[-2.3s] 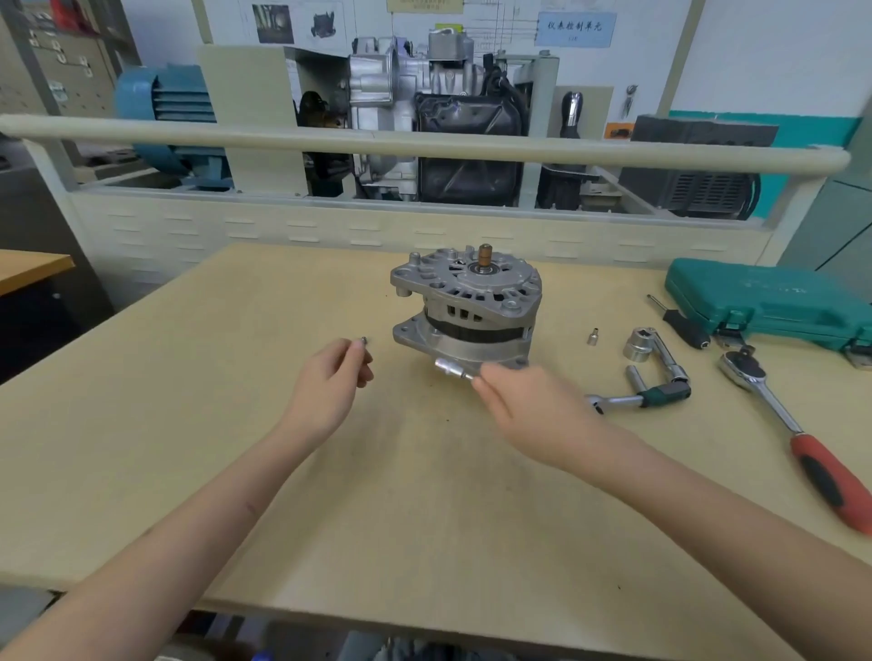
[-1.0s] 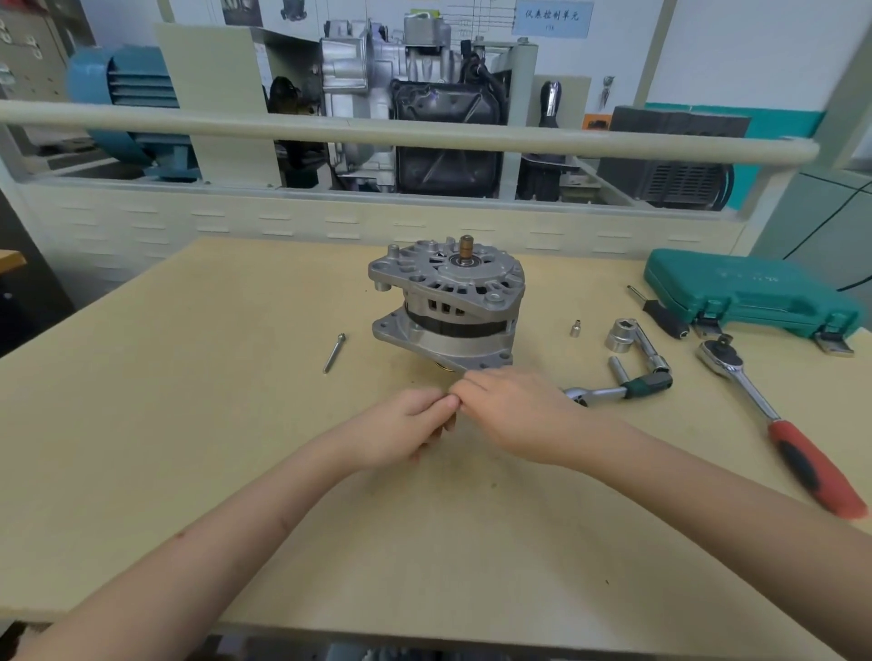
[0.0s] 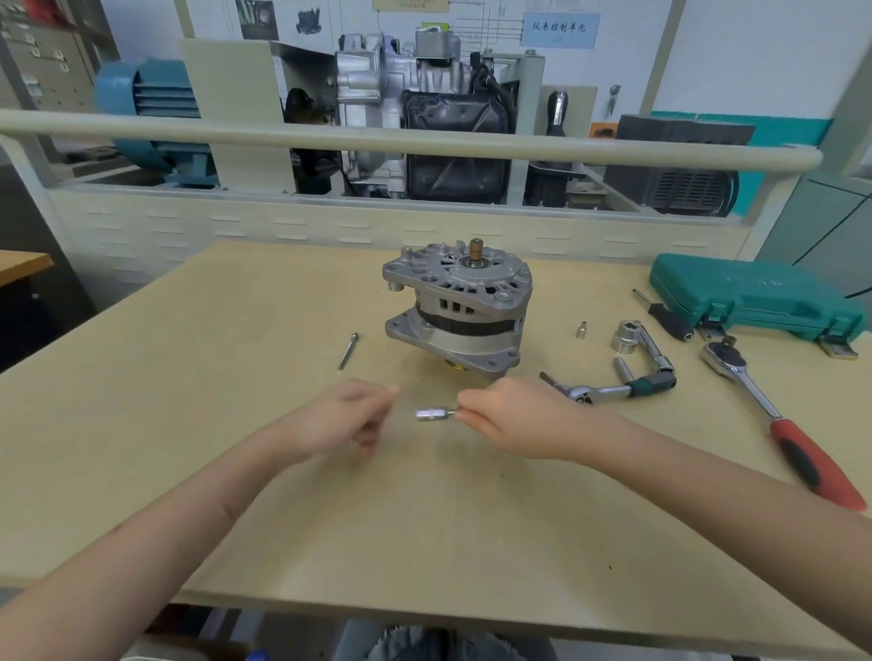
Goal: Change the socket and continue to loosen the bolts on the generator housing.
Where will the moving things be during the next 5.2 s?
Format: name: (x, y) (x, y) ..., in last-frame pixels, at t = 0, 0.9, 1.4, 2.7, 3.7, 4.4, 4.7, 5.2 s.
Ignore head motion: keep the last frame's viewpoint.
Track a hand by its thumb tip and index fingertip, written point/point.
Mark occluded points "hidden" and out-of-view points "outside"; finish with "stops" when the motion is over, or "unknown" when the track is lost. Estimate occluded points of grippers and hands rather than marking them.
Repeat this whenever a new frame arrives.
chrome socket with a long bolt stuck in it: (432, 414) (491, 430) (481, 430) (473, 415) (477, 414) (555, 306) (592, 254) (496, 439)
left hand: (398, 378)/(370, 410) (376, 365)/(375, 399) (461, 419)/(466, 404) (480, 404)/(443, 433) (484, 419)/(447, 425) (360, 326)/(356, 365) (388, 345)/(380, 378) (484, 429)/(486, 402)
right hand: (454, 407)/(476, 417) (494, 418)/(516, 432) (484, 429)/(497, 434) (483, 407)/(514, 421) (493, 409)/(525, 437) (547, 310)/(561, 344) (563, 325)/(565, 358) (506, 437)/(521, 450)

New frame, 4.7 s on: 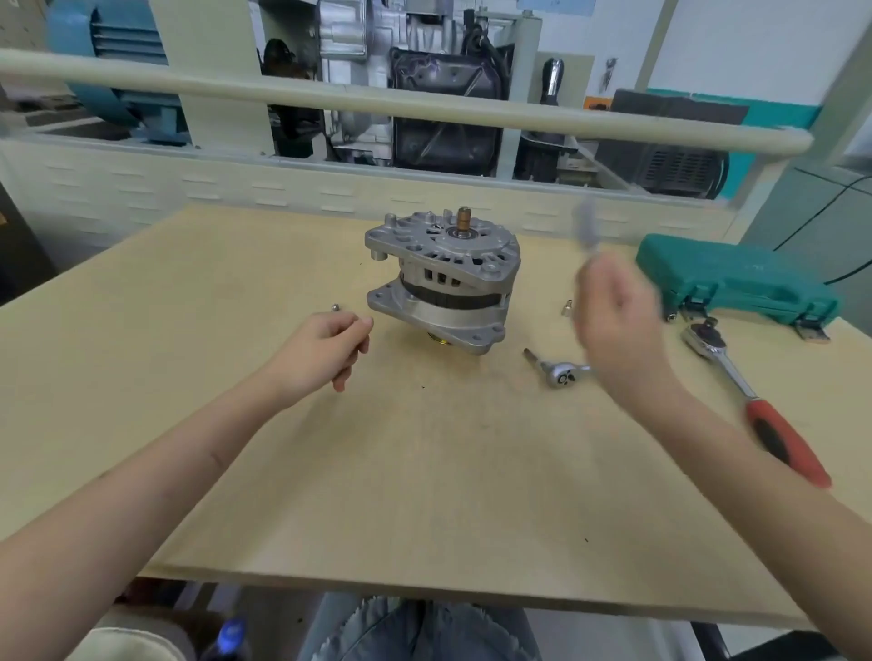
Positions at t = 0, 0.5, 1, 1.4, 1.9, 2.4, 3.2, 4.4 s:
chrome socket with a long bolt stuck in it: (586, 225) (478, 415) (484, 422) (477, 396) (484, 394) (479, 373) (491, 390) (499, 394)
left hand: (370, 316)/(361, 350) (467, 404)/(470, 377) (490, 426)/(466, 446) (494, 396)/(477, 402) (495, 388)/(453, 394) (483, 365)/(453, 382) (489, 390)/(476, 411) (470, 399)/(441, 414)
right hand: (552, 299)/(552, 333) (488, 413)/(503, 426) (490, 426)/(512, 434) (495, 393)/(518, 426) (495, 381)/(522, 418) (502, 365)/(525, 401) (489, 396)/(481, 366) (489, 397)/(495, 404)

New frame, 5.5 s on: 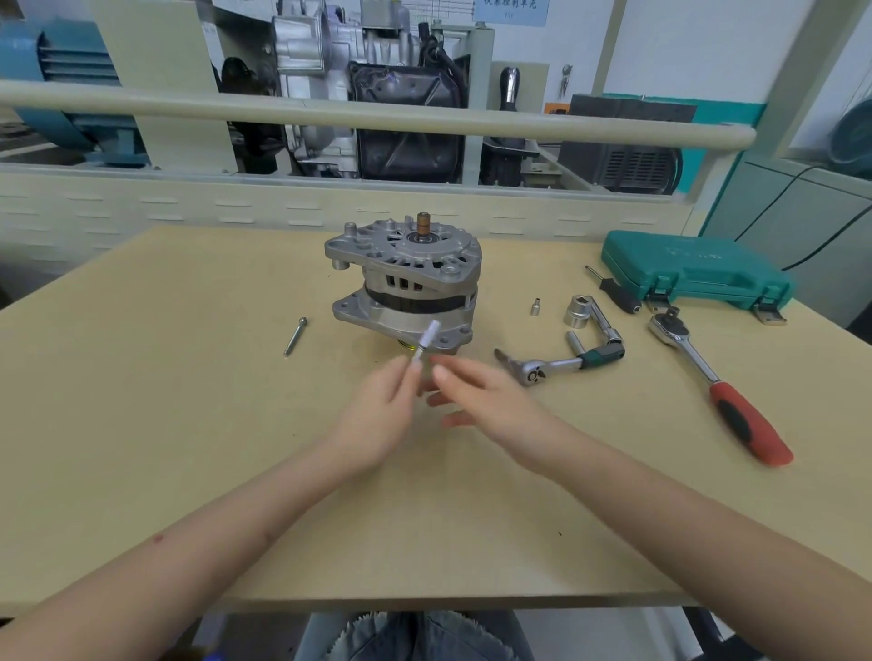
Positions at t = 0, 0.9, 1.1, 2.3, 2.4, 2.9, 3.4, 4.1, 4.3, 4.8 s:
chrome socket with a long bolt stuck in it: (429, 335) (455, 229) (433, 423) (416, 401) (421, 394) (436, 414) (431, 428) (429, 391) (431, 384) (436, 398)
left hand: (417, 354)/(425, 388) (345, 349)/(357, 381) (347, 353)/(360, 385) (419, 404)/(382, 426) (414, 378)/(378, 413) (343, 328)/(350, 370) (417, 380)/(410, 377) (439, 385)/(416, 403) (434, 387)/(400, 399) (433, 383)/(399, 416)
right hand: (430, 372)/(415, 363) (486, 249)/(492, 286) (452, 426)/(465, 429) (445, 394)/(469, 416) (439, 384)/(450, 394) (464, 363)/(471, 379) (459, 403)/(494, 421) (445, 392)/(459, 401) (439, 388)/(454, 398) (439, 395)/(464, 400)

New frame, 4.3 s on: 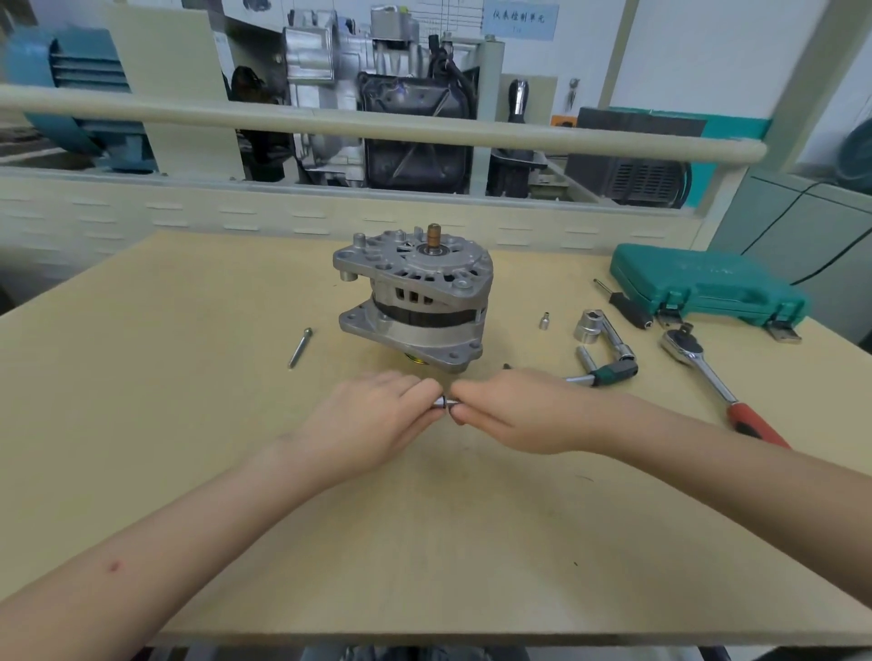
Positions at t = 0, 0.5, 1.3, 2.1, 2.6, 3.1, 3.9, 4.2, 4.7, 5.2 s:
chrome socket with a long bolt stuck in it: (441, 402) (447, 417) (467, 398) (477, 356) (471, 359) (468, 341) (475, 329) (472, 326) (460, 356) (476, 354)
left hand: (445, 406)/(409, 417) (445, 401)/(408, 435) (458, 385)/(423, 419) (480, 359)/(459, 361) (461, 361)/(463, 392) (436, 354)/(420, 377) (444, 351)/(423, 382) (441, 347)/(430, 386) (457, 357)/(439, 376) (472, 354)/(462, 359)
right hand: (450, 406)/(465, 417) (449, 413)/(476, 419) (472, 393)/(503, 416) (450, 306)/(486, 352) (456, 314)/(493, 346) (462, 320)/(466, 347) (445, 330)/(447, 346) (448, 331)/(447, 342) (464, 358)/(459, 359) (481, 357)/(484, 356)

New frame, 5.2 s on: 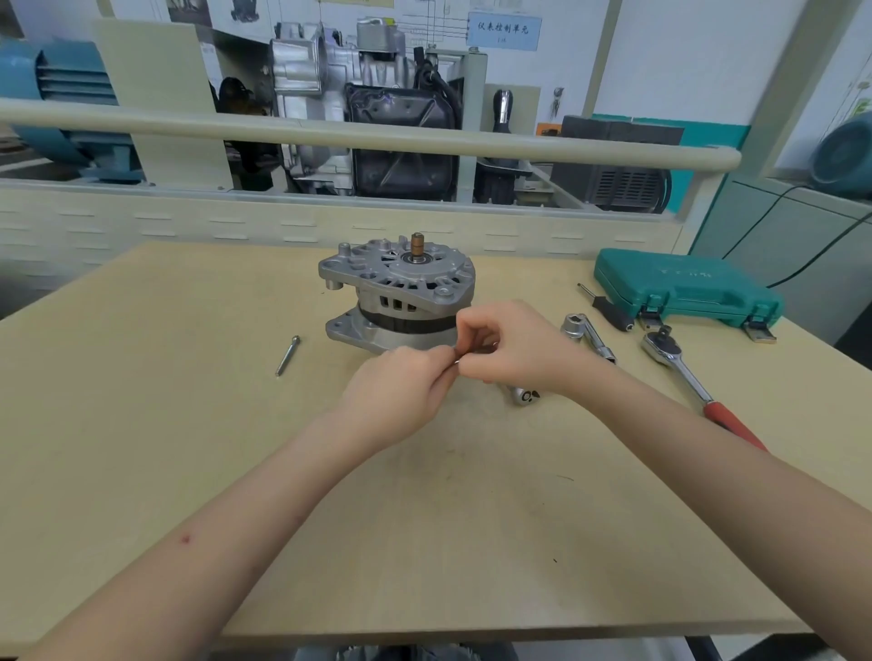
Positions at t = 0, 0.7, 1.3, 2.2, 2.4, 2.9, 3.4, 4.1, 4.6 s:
silver alternator: (403, 300) (403, 300) (403, 300) (403, 300) (403, 300) (408, 301) (406, 309) (412, 309) (407, 328)
chrome socket with a long bolt stuck in it: (458, 360) (413, 346) (431, 352) (450, 340) (452, 339) (491, 286) (529, 253) (486, 279) (486, 296)
green-handled ratchet with extension: (526, 394) (566, 380) (570, 356) (540, 346) (545, 341) (567, 326) (581, 303) (499, 301) (517, 298)
left hand: (453, 360)/(444, 364) (403, 356)/(420, 364) (434, 357)/(427, 360) (461, 344)/(446, 351) (461, 338)/(449, 349) (454, 271)/(426, 250) (399, 304)/(405, 299) (421, 317)/(388, 294) (411, 329)/(381, 309)
right hand: (462, 362)/(465, 362) (503, 397)/(512, 385) (526, 296)/(503, 309) (484, 308)/(498, 319) (487, 303)/(501, 315) (529, 250)/(537, 269) (567, 231)/(581, 249) (484, 251)/(488, 257) (484, 249)/(475, 262)

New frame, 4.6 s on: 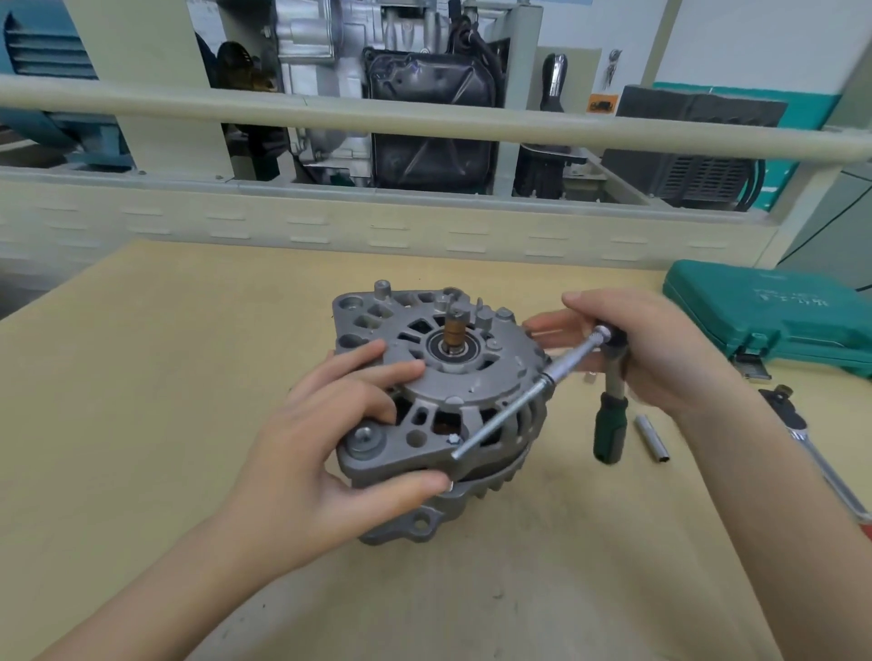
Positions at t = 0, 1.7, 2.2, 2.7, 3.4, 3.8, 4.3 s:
silver alternator: (439, 402) (465, 412) (466, 414) (463, 429) (470, 416) stops
chrome socket with a long bolt stuck in it: (559, 371) (563, 318) (521, 364) (477, 412) (461, 414) (452, 417) (453, 415)
green-handled ratchet with extension: (614, 391) (665, 176) (576, 240) (498, 295) (477, 281) (469, 287) (467, 280)
left hand: (455, 475)/(406, 425) (452, 443)/(427, 412) (459, 424)/(435, 405) (508, 461)/(477, 445) (479, 443)/(446, 427) (481, 450)/(431, 426) (480, 443)/(426, 439)
right hand: (555, 297)/(545, 324) (552, 198)/(587, 228) unknown

